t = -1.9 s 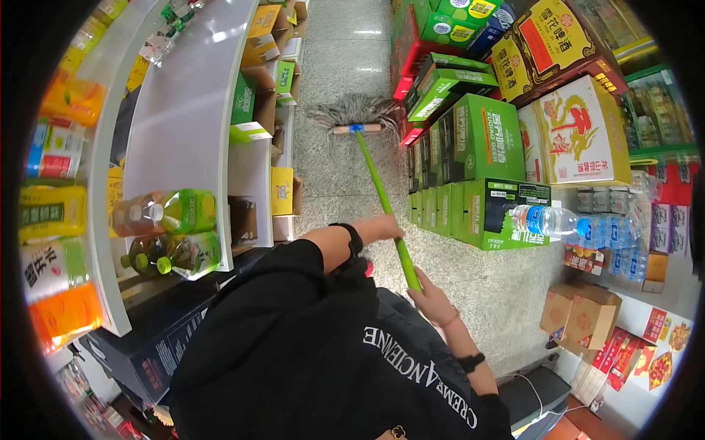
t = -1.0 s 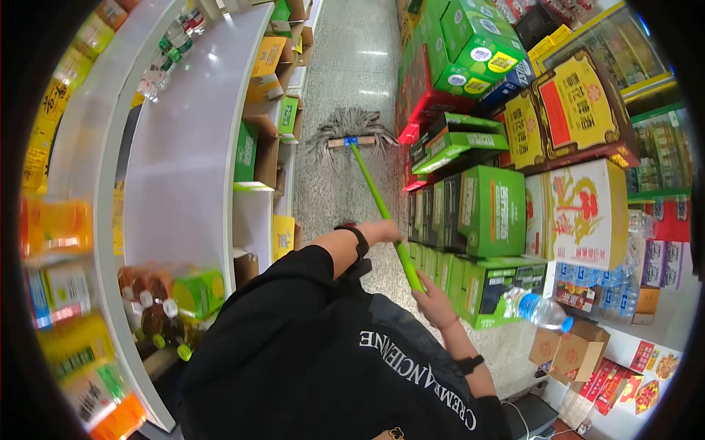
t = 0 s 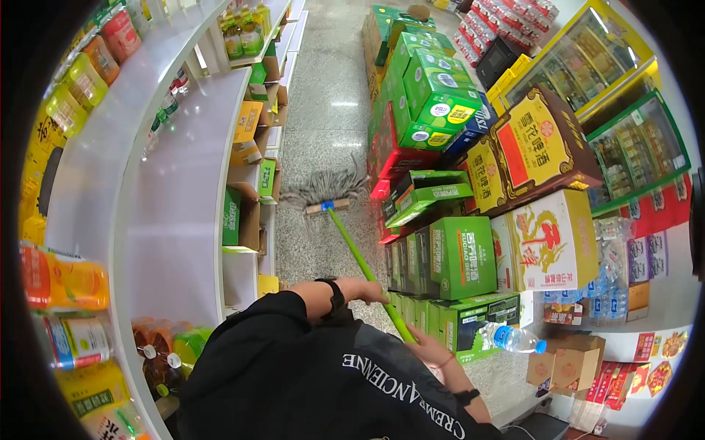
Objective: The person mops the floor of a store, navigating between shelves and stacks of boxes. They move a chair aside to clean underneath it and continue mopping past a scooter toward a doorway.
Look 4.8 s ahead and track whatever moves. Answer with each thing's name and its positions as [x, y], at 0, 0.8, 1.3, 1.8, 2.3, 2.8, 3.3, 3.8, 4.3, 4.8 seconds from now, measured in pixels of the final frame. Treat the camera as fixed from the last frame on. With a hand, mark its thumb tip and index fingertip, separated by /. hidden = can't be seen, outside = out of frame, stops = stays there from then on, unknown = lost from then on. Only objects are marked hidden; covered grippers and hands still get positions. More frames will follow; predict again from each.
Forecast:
string mop with green handle: [350, 242] [323, 178] [298, 133] [290, 154] [293, 127] [316, 69] [309, 87] [303, 111] [326, 68] [336, 45]
left hand: [388, 304]/[378, 300] [358, 224]/[349, 219] [301, 176]/[304, 180] [258, 223]/[260, 212] [267, 177]/[266, 173] [307, 87]/[304, 89] [289, 122]/[284, 121] [276, 166]/[270, 156] [314, 94]/[307, 91] [329, 59]/[323, 59]
right hand: [406, 345]/[408, 325] [364, 247]/[364, 232] [301, 176]/[296, 183] [276, 227]/[267, 218] [267, 167]/[271, 177] [301, 92]/[304, 97] [284, 124]/[295, 124] [274, 158]/[287, 164] [306, 97]/[312, 102] [323, 63]/[327, 68]

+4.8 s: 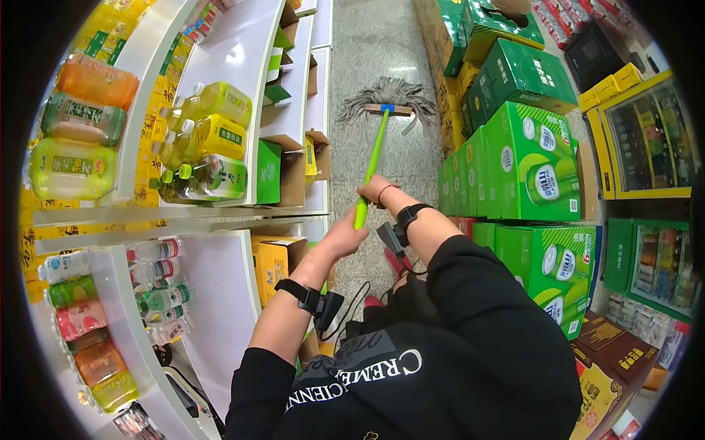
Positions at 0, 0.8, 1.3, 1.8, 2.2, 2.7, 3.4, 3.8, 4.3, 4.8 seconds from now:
string mop with green handle: [377, 148] [352, 261] [370, 156] [382, 78] [362, 117] [336, 181] [341, 62] [344, 33] [330, 89] [336, 89]
left hand: [365, 231]/[354, 208] [314, 373]/[310, 351] [332, 255]/[327, 236] [361, 136]/[357, 129] [328, 217]/[329, 215] [315, 306]/[316, 299] [322, 119]/[322, 126] [334, 69]/[333, 78] [304, 169]/[305, 173] [307, 173]/[306, 175]
right hand: [358, 193]/[368, 196] [322, 334]/[334, 330] [333, 214]/[348, 223] [359, 124]/[370, 129] [334, 186]/[344, 191] [318, 260]/[327, 264] [323, 113]/[333, 117] [329, 70]/[337, 73] [313, 150]/[325, 158] [311, 145]/[323, 156]

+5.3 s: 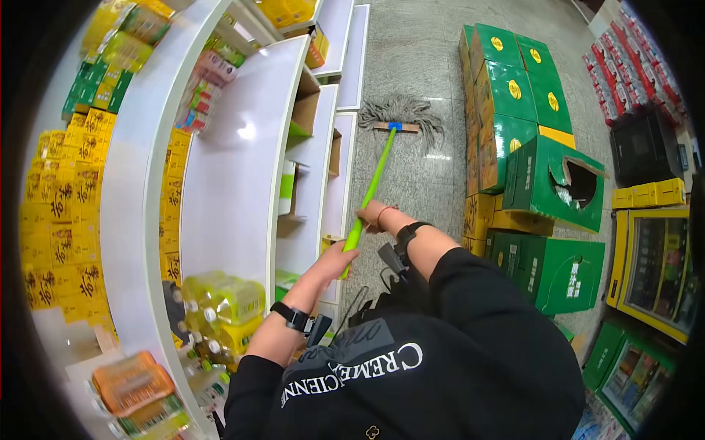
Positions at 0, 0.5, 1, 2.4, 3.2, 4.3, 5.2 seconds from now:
string mop with green handle: [381, 165] [381, 127] [365, 214] [421, 73] [389, 159] [427, 29] [387, 83]
left hand: [358, 251]/[356, 254] [367, 200]/[363, 205] [333, 320]/[333, 309] [413, 124]/[407, 129] [340, 262]/[337, 253] [421, 55]/[415, 63] [357, 156]/[357, 160]
right hand: [355, 217]/[362, 223] [362, 173]/[370, 182] [342, 278]/[353, 282] [406, 105]/[408, 107] [353, 216]/[367, 231] [410, 60]/[414, 63] [361, 131]/[371, 145]

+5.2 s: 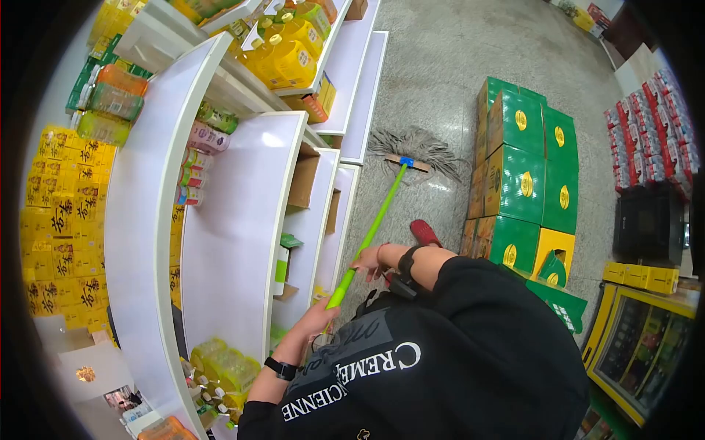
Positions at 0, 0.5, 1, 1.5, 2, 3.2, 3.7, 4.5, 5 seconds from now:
string mop with green handle: [383, 209] [415, 90] [413, 65] [400, 117] [417, 100] [438, 52] [423, 69] outside [425, 3]
left hand: [340, 311]/[340, 308] [400, 144]/[399, 152] [407, 107]/[401, 114] [375, 201]/[369, 203] [389, 170]/[382, 168] [407, 84]/[402, 91] [394, 118]/[390, 123] [429, 5]/[427, 10] [417, 15]/[414, 20]
right hand: [349, 265]/[359, 271] [393, 133]/[400, 141] [394, 103]/[404, 112] [372, 169]/[384, 181] [385, 144]/[395, 158] [411, 87]/[413, 96] [396, 110]/[399, 120] [421, 11]/[425, 17] [411, 23]/[413, 28]

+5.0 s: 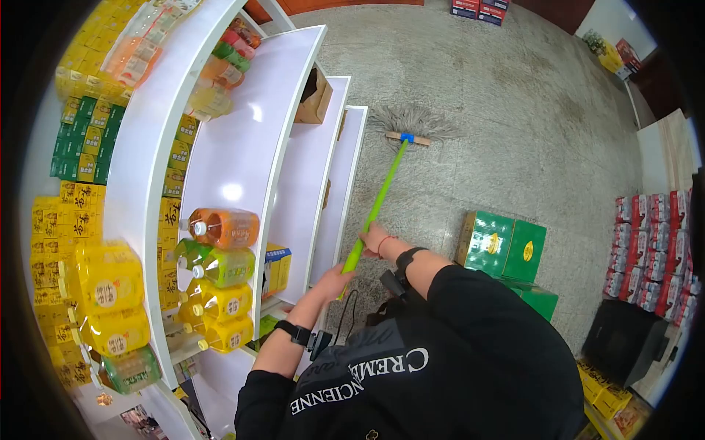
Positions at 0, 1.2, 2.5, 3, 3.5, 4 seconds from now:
string mop with green handle: [387, 184] [408, 76] [406, 123] [452, 41] [457, 30] [436, 57]
left hand: [354, 273]/[351, 276] [396, 124]/[392, 132] [362, 195]/[355, 195] [435, 67]/[428, 74] [449, 57]/[443, 64] [426, 87]/[422, 101]
right hand: [359, 232]/[365, 231] [393, 112]/[396, 119] [370, 165]/[375, 179] [430, 65]/[430, 75] [441, 54]/[442, 58] [424, 87]/[429, 92]

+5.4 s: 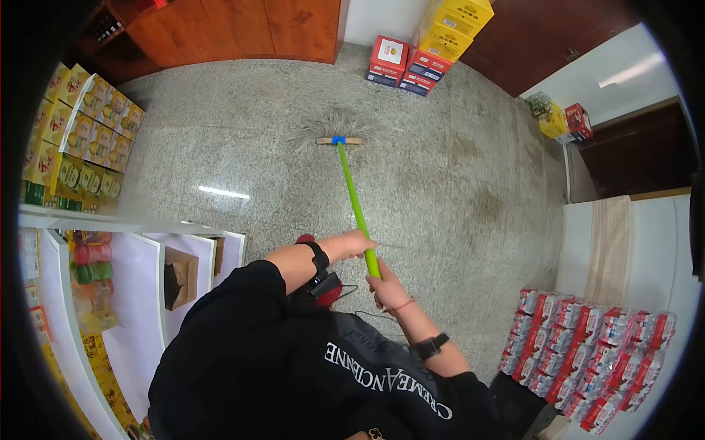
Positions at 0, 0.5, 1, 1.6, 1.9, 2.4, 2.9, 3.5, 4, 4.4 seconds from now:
string mop with green handle: [352, 190] [340, 94] [343, 64] [344, 84] [360, 134] [406, 188] [440, 119] [469, 169] [497, 215] [512, 166]
left hand: [376, 243]/[367, 248] [371, 142]/[360, 150] [355, 104]/[345, 102] [361, 134]/[350, 137] [388, 201]/[376, 207] [418, 262]/[405, 263] [445, 165]/[436, 170] [474, 233]/[458, 233] [501, 275]/[486, 271] [521, 220]/[509, 220]
right hand: [368, 276]/[376, 257] [361, 154]/[370, 146] [346, 112]/[356, 108] [351, 145]/[364, 136] [380, 223]/[390, 210] [410, 287]/[419, 275] [451, 172]/[453, 169] [477, 252]/[480, 245] [510, 296]/[510, 287] [531, 234]/[530, 228]

